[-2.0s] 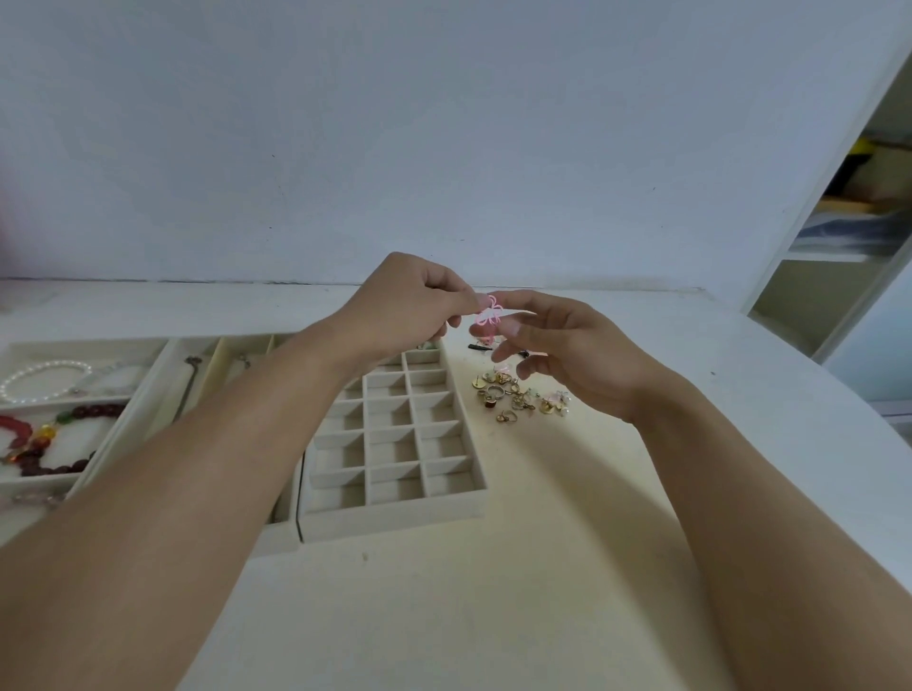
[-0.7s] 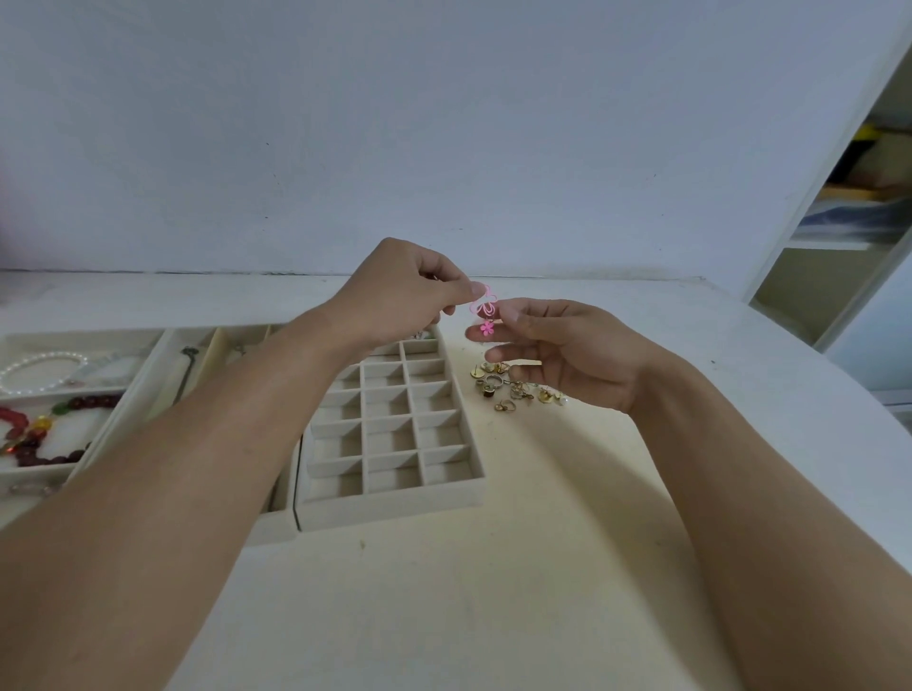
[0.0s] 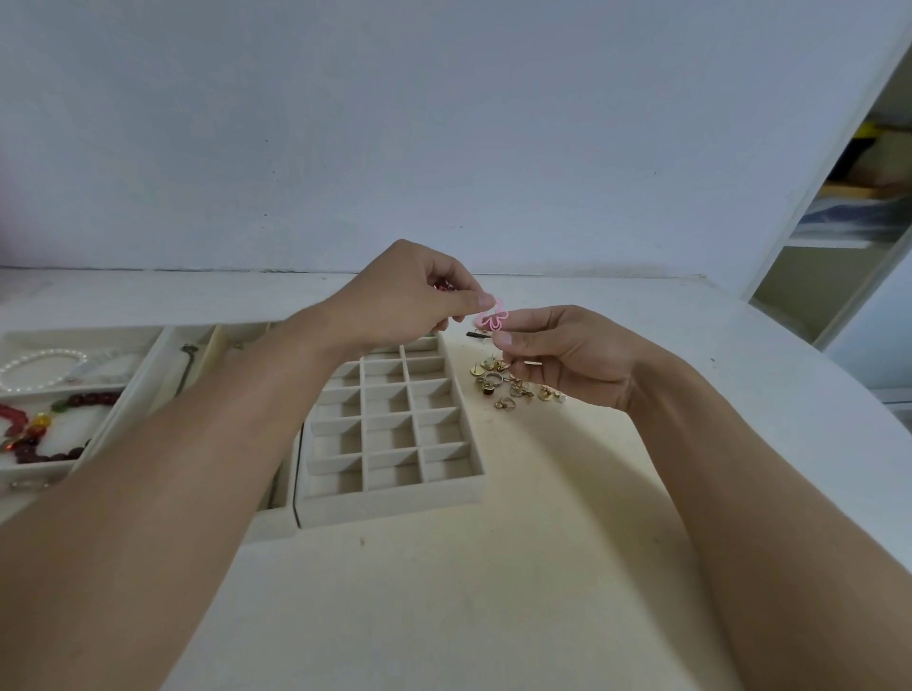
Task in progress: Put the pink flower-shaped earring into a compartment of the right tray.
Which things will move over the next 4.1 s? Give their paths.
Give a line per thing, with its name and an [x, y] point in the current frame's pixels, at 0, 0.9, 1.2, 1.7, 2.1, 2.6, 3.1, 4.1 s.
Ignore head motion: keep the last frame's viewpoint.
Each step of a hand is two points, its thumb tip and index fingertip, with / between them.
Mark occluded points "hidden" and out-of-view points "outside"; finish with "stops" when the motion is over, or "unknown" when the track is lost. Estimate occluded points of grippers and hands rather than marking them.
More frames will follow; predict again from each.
pink flower-shaped earring: [494, 318] [482, 330] [460, 344] [334, 316] [324, 349] [326, 355] stops
pink flower-shaped earring: [445, 285] hidden hidden [298, 251] [287, 239] [299, 251] [312, 278] [320, 271]
left hand: [496, 298]/[483, 307] [481, 336]/[462, 344] [451, 344]/[434, 354] [306, 254]/[319, 238] [296, 245]/[308, 229] [305, 255]/[318, 248] [323, 271]/[311, 282] [312, 271]/[311, 273]
right hand: [499, 345]/[477, 334] [497, 327]/[484, 333] [467, 352]/[463, 354] [340, 310]/[350, 318] [331, 344]/[347, 351] [332, 353]/[348, 353] [349, 310]/[349, 310] [329, 291]/[331, 297]

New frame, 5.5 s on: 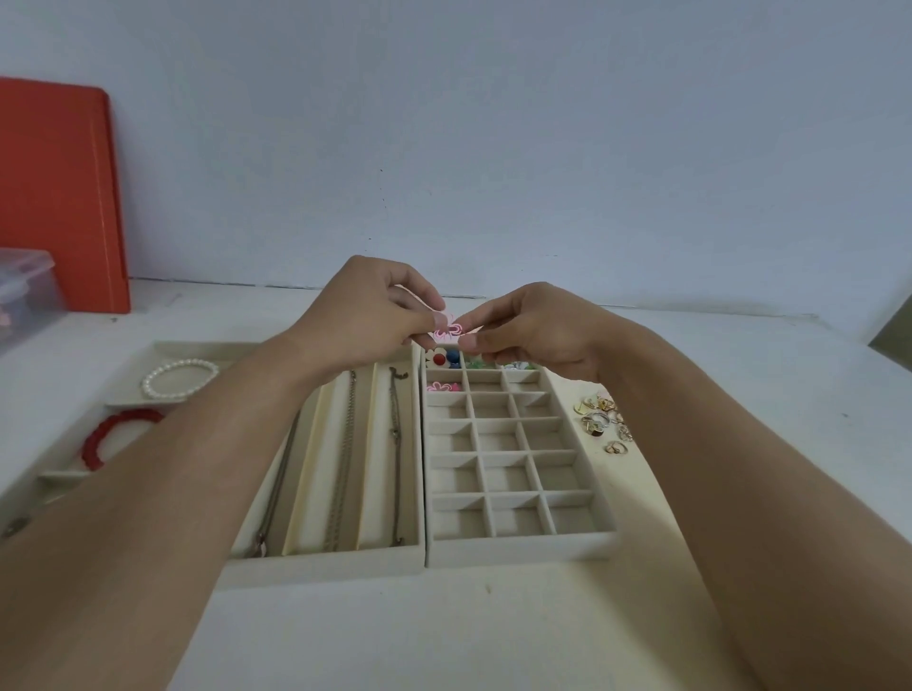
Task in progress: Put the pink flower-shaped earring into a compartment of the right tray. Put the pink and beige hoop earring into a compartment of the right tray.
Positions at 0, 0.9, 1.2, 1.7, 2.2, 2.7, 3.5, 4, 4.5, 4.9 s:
pink flower-shaped earring: [449, 329] [441, 378] [441, 381] [440, 382] [439, 383] [450, 387] stops
left hand: [446, 324]/[439, 314] [435, 325]/[430, 325] [438, 330]/[433, 330] [442, 337]/[438, 338] [445, 340]/[439, 342] [418, 331]/[433, 335] [430, 326]/[439, 325] [592, 390]/[590, 379] [591, 398]/[591, 368] [546, 362]/[540, 334]
right hand: [465, 349]/[458, 341] [446, 365]/[457, 378] [448, 372]/[461, 385] [440, 378]/[445, 382] [435, 383]/[456, 380] [438, 369]/[444, 376] [508, 282]/[500, 290] [638, 378]/[625, 380] [661, 372]/[639, 356] [584, 356]/[598, 347]

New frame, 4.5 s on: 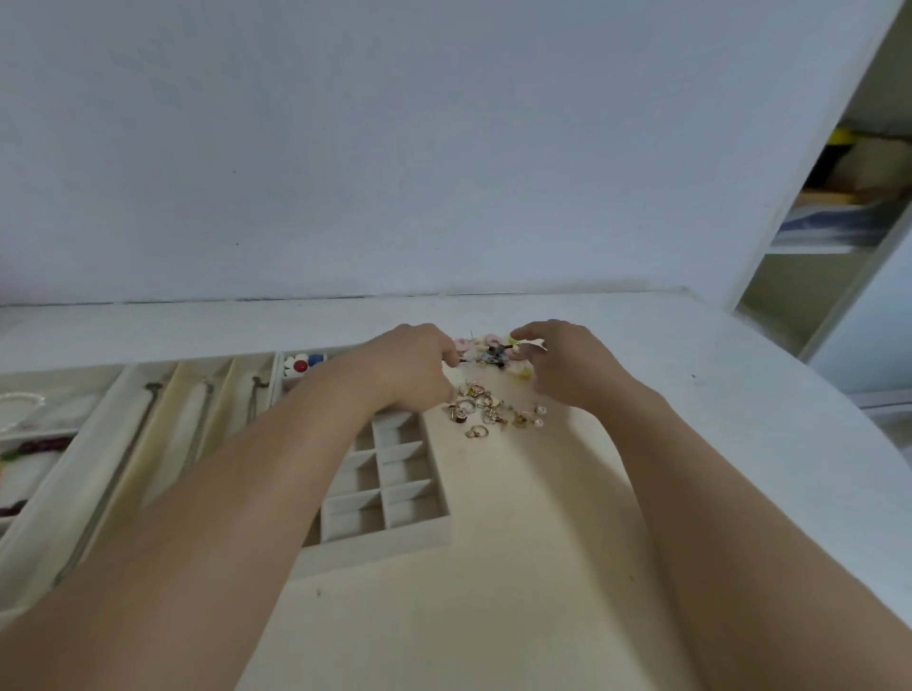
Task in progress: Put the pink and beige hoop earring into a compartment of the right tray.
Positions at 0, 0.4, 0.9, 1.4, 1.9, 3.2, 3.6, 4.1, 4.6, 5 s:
pink and beige hoop earring: hidden [463, 344] [445, 339] [451, 340] [434, 327] hidden hidden hidden hidden hidden
pink and beige hoop earring: [536, 381] [536, 381] [536, 381] [536, 381] [541, 383] [423, 344] [415, 337] [412, 333] [411, 334] [360, 353]
left hand: [453, 386]/[458, 357] [408, 356]/[407, 328] [419, 354]/[415, 325] [456, 345]/[453, 339] [437, 322]/[430, 355] [433, 332]/[421, 349] [418, 314]/[410, 334] [413, 309]/[404, 328] [417, 314]/[408, 332] [342, 310]/[350, 295]
right hand: [528, 354]/[512, 340] [458, 345]/[478, 335] [437, 336]/[452, 332] [459, 332]/[455, 335] [533, 369]/[539, 362] [421, 351]/[431, 362] [424, 375]/[433, 326] [409, 367]/[419, 343] [421, 339]/[422, 340] [363, 345]/[371, 354]

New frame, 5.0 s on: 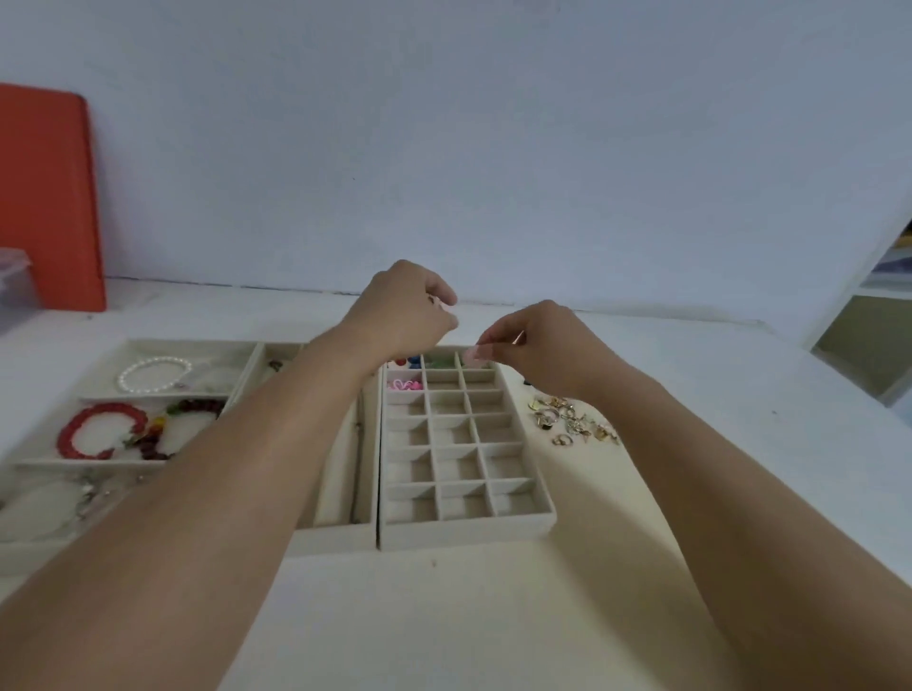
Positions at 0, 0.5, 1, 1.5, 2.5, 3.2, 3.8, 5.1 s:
pink and beige hoop earring: hidden hidden hidden hidden hidden [418, 338] [426, 337] [444, 324]
pink and beige hoop earring: [473, 355] [436, 379] [438, 382] [451, 383] stops
left hand: [453, 313]/[459, 300] [400, 399]/[402, 332] [393, 395]/[402, 330] [394, 394]/[400, 332] [416, 355]/[417, 327] [407, 333]/[416, 282] [424, 320]/[437, 285] [457, 328]/[440, 330]
right hand: [470, 348]/[475, 356] [432, 380]/[438, 381] [436, 383]/[437, 374] [455, 378]/[438, 382] [463, 361]/[452, 365] [443, 329]/[445, 324] [443, 321]/[435, 319] [460, 316]/[453, 309]

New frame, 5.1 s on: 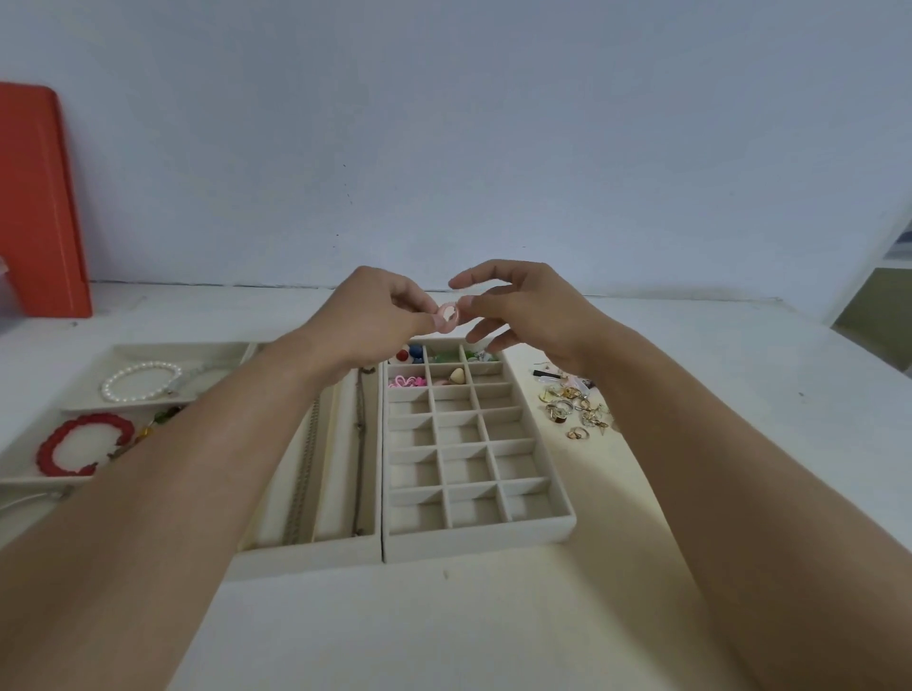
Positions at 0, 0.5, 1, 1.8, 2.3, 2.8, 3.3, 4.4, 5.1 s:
pink and beige hoop earring: [447, 315] [448, 348] [440, 367] [442, 378] stops
pink hoop earring with beige drop: hidden hidden hidden hidden hidden hidden hidden [596, 381] [581, 340]
left hand: [461, 318]/[443, 322] [459, 350]/[447, 350] [434, 371]/[438, 360] [436, 377]/[449, 376] [397, 365]/[411, 360] [434, 367]/[447, 365] [448, 407]/[451, 331] [570, 376]/[563, 340] [600, 342]/[586, 341]
right hand: [464, 305]/[456, 298] [435, 348]/[461, 356] [440, 364]/[462, 372] [459, 375]/[454, 368] [465, 376]/[460, 375] [471, 372]/[463, 373] [565, 335]/[558, 338] [592, 388]/[583, 373] [579, 345]/[586, 311]

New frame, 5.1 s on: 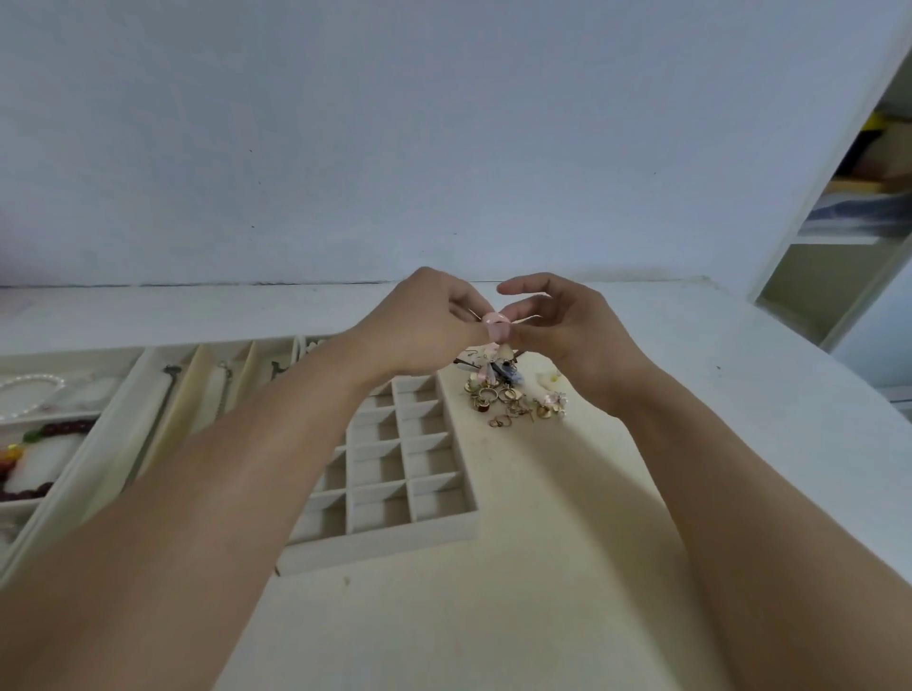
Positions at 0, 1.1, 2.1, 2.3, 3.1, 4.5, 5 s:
pink hoop earring with beige drop: [496, 326] [451, 331] [448, 331] [450, 330] [460, 326] [455, 338] [446, 333]
pink hoop earring with beige drop: [487, 353] [501, 352] [475, 325] [471, 317] [475, 316] [474, 326] [463, 320]
left hand: [512, 327]/[500, 327] [442, 325]/[456, 322] [471, 310]/[469, 324] [483, 304]/[477, 320] [477, 302]/[478, 310] [480, 303]/[472, 327] [465, 304]/[458, 320]
right hand: [493, 331]/[502, 296] [508, 345]/[497, 344] [481, 310]/[480, 320] [494, 307]/[462, 327] [479, 334]/[459, 337] [477, 348]/[461, 335] [478, 323]/[458, 329]

